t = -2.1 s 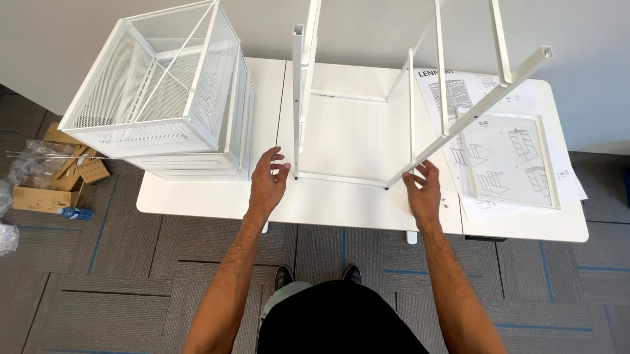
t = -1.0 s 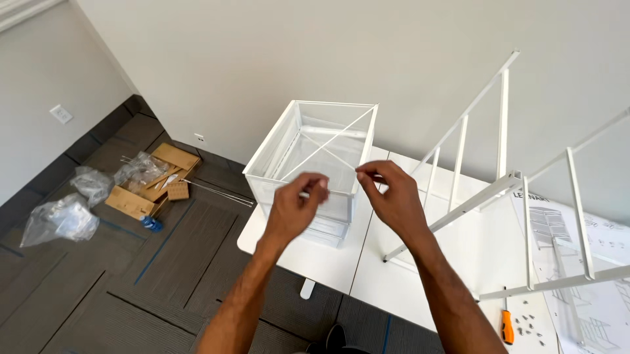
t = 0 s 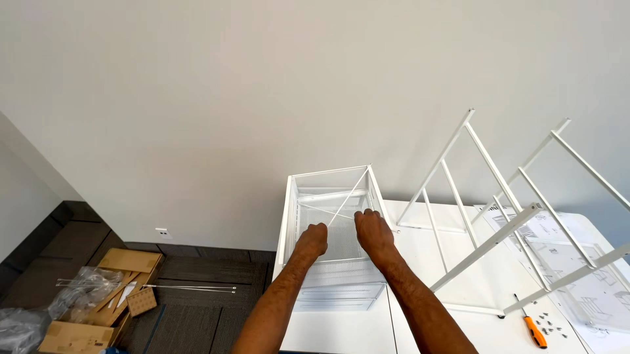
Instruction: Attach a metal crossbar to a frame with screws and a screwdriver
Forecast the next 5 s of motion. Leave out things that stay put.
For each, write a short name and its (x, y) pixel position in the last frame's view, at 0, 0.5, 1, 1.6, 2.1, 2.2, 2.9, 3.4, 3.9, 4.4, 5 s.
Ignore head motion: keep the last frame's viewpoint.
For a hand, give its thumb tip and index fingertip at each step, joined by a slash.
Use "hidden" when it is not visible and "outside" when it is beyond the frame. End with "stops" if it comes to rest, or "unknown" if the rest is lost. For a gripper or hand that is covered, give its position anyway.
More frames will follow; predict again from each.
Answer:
white X-shaped metal crossbar: (337, 213) (368, 185) (504, 330) (533, 319) (531, 304) (530, 295) (521, 292) (519, 286) (520, 281) stops
left hand: (323, 241)/(320, 242) (339, 217)/(348, 211) (511, 334)/(501, 310) (535, 316)/(533, 312) (530, 302)/(526, 293) (536, 302)/(527, 284) (512, 274)/(509, 274) (509, 271)/(508, 270) (511, 270)/(509, 266) (508, 268)/(505, 264) (507, 278)/(487, 276)
right hand: (365, 228)/(363, 227) (403, 218)/(398, 211) outside/(544, 351) (581, 321)/(578, 303) (569, 294)/(562, 290) (570, 290)/(563, 286) (570, 289)/(562, 285) (560, 282)/(553, 279) (563, 273)/(554, 271) (557, 270)/(548, 268) (559, 268)/(551, 266)

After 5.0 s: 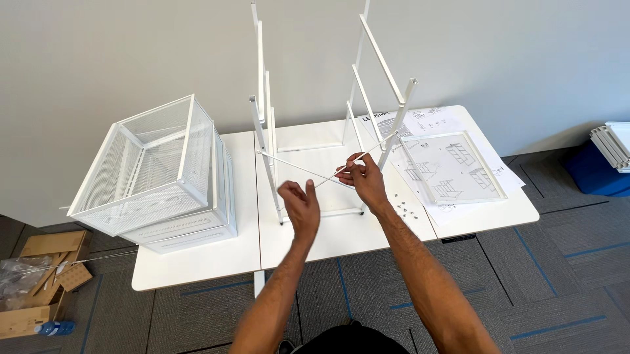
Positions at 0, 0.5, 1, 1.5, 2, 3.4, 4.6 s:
left hand: (310, 180)/(296, 182) (340, 180)/(344, 149) (328, 184)/(341, 167) (326, 181)/(339, 166) (321, 190)/(336, 171) (321, 184)/(337, 168) (314, 183)/(336, 164)
right hand: (350, 160)/(348, 159) (348, 160)/(346, 159) (366, 163)/(364, 165) (406, 189)/(407, 181) (405, 227)/(406, 224) (397, 141)/(399, 137) (393, 133)/(396, 123)

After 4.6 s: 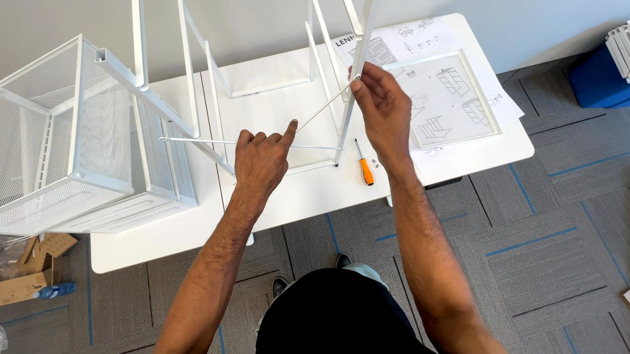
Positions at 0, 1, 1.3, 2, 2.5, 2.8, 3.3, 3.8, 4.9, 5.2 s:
white X-shaped metal crossbar: (278, 145) (277, 146) (277, 147) (277, 141) (292, 149) (289, 152) stops
left hand: (267, 149)/(292, 121) (272, 152)/(291, 130) (272, 154)/(290, 133) (285, 135)/(299, 110) (310, 122)/(327, 101) (307, 124)/(325, 101) (320, 118)/(329, 104) (311, 124)/(328, 102) (318, 115)/(328, 101) (318, 116)/(327, 102)
right hand: (356, 83)/(361, 65) (357, 82)/(360, 79) (356, 80)/(360, 77) (349, 82)/(347, 69) (357, 84)/(354, 70) (352, 85)/(355, 75) stops

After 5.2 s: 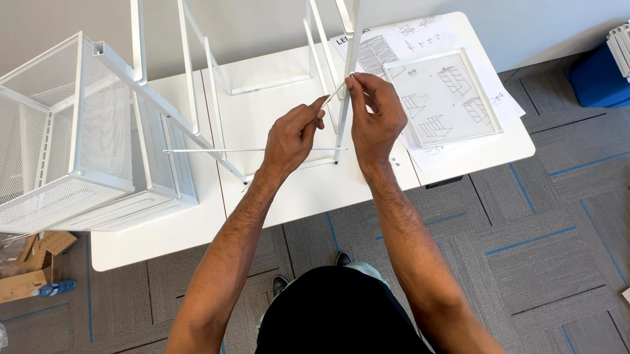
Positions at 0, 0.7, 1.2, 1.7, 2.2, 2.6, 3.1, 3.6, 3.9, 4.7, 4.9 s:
right hand: (352, 82)/(359, 77) (351, 77)/(357, 72) (350, 80)/(346, 68) (348, 85)/(348, 67) (350, 85)/(356, 82) (348, 85)/(353, 81) (356, 89)/(361, 78) (356, 84)/(360, 77) (354, 84)/(358, 78) (353, 84)/(359, 81) (352, 89)/(359, 85)

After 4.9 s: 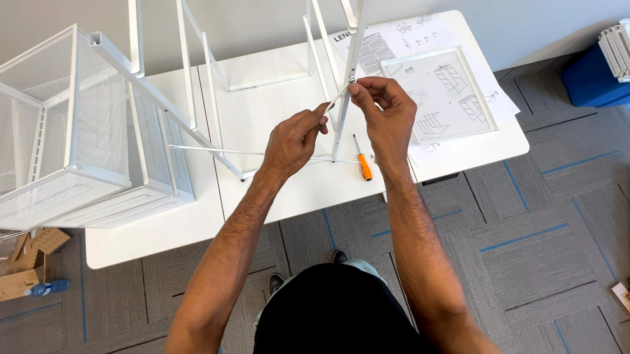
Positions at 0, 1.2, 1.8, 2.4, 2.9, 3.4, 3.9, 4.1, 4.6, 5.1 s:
white X-shaped metal crossbar: (289, 155) (289, 165) (292, 148) (292, 146) (289, 145) (291, 145) (294, 143) (301, 144) (306, 150) (305, 152)
orange-handled screwdriver: (362, 161) (374, 159) (410, 138) (399, 132) (393, 131) (389, 129) (390, 126) (389, 126) (387, 126) (401, 124)
small metal screw: (351, 81) (362, 77) (362, 77) (369, 69) (368, 68) (367, 67) stops
left hand: (323, 119)/(332, 106) (322, 128)/(331, 117) (328, 111)/(338, 100) (328, 109)/(337, 97) (326, 108)/(335, 96) (326, 108)/(335, 96) (330, 105)/(334, 92) (340, 103)/(339, 85) (354, 85)/(351, 65) (356, 84)/(350, 72)
right hand: (352, 85)/(359, 81) (371, 170)/(377, 165) (412, 151)/(423, 134) (399, 139)/(409, 123) (392, 139)/(403, 122) (385, 145)/(401, 127) (386, 143)/(406, 126) (385, 142)/(405, 124) (386, 142)/(406, 122) (405, 133)/(399, 119)

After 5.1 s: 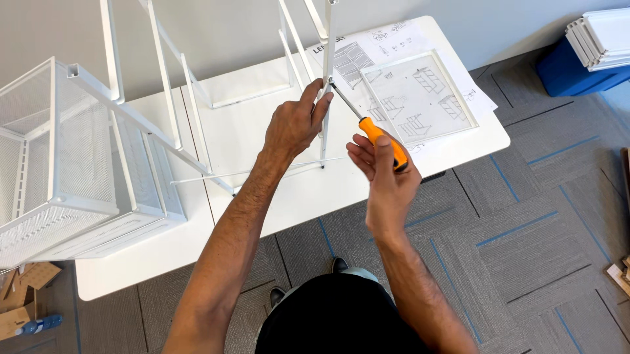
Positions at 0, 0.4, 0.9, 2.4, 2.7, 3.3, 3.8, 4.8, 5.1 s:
white X-shaped metal crossbar: (285, 165) (284, 168) (279, 171) (279, 174) (276, 174) (278, 175) (283, 180) (270, 170) (270, 173)
right hand: (376, 141)/(371, 127) (363, 151)/(371, 127) (373, 144)/(367, 120) (367, 136)/(376, 123) (363, 147)/(377, 124) (358, 153)/(378, 126) (370, 140)/(376, 117) (361, 152)/(379, 127) (371, 128)/(378, 114)

